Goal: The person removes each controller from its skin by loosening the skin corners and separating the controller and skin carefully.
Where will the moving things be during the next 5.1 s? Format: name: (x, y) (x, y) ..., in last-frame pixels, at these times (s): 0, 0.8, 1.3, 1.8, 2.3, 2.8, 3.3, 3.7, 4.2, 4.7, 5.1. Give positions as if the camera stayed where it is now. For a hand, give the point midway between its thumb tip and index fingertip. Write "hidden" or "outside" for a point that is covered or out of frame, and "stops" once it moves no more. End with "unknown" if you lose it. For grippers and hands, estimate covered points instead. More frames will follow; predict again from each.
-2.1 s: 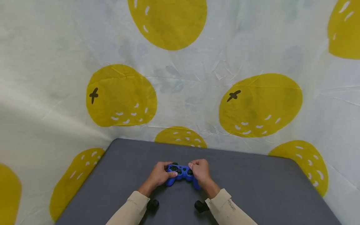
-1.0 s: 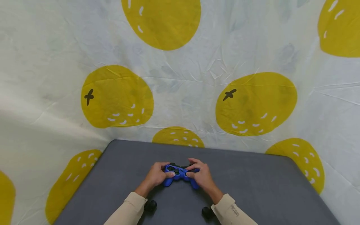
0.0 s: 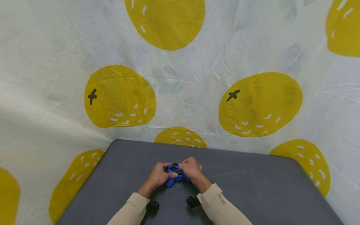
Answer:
black game controller: (177, 170) (177, 168) (185, 170) (185, 170) (185, 170) (185, 171) (184, 168) stops
left hand: (178, 169) (178, 170) (178, 171) (178, 174) (177, 176) (177, 181) (176, 177) (175, 179) (175, 179) (175, 175) (174, 175)
right hand: (184, 169) (183, 175) (199, 176) (200, 180) (202, 182) (199, 184) (198, 181) (198, 183) (199, 185) (199, 180) (199, 180)

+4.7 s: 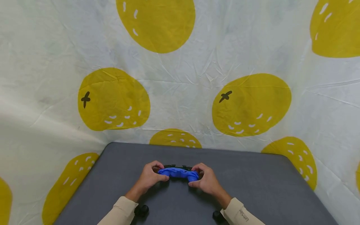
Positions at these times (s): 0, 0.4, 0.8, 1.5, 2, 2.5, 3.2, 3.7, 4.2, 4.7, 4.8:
blue silicone controller skin: (178, 173) (178, 174) (178, 175) (178, 177) (178, 176) (177, 179) (177, 181) (176, 183) (176, 185) (178, 182) (180, 183)
black game controller: (178, 167) (178, 170) (178, 171) (178, 172) (179, 171) (178, 175) (178, 173) (179, 175) (178, 176) (185, 177) (185, 177)
left hand: (170, 175) (169, 175) (169, 177) (168, 176) (170, 178) (168, 179) (167, 181) (167, 182) (166, 186) (171, 185) (173, 184)
right hand: (193, 179) (194, 179) (194, 182) (193, 182) (194, 180) (193, 183) (194, 184) (194, 185) (193, 187) (196, 184) (196, 184)

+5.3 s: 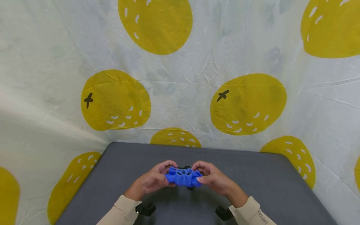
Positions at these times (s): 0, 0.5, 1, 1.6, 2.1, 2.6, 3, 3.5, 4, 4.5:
blue silicone controller skin: (183, 177) (185, 178) (185, 182) (189, 185) (191, 183) (190, 178) (189, 177) (190, 174) (192, 174) (196, 169)
left hand: (177, 176) (176, 175) (176, 175) (179, 174) (183, 172) (180, 167) (178, 165) (180, 165) (180, 167) (184, 163)
right hand: (197, 175) (201, 175) (199, 174) (202, 175) (203, 176) (206, 173) (207, 168) (206, 169) (209, 167) (214, 163)

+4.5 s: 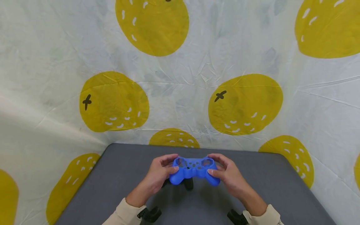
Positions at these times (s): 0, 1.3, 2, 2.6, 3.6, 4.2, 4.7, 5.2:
blue silicone controller skin: (194, 169) (203, 164) (210, 162) (216, 163) (219, 162) (220, 163) stops
left hand: (182, 163) (191, 158) (198, 157) (204, 157) (209, 157) (208, 158) (208, 159) (209, 161)
right hand: (211, 163) (221, 159) (227, 157) (232, 157) (235, 157) (235, 159) stops

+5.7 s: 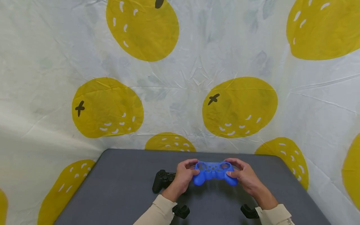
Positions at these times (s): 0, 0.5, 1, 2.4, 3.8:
blue silicone controller skin: (214, 171) (214, 173) (214, 174) (214, 179) (214, 182)
left hand: (203, 167) (203, 169) (203, 170) (204, 175) (204, 179)
right hand: (229, 167) (229, 170) (229, 170) (229, 175) (228, 178)

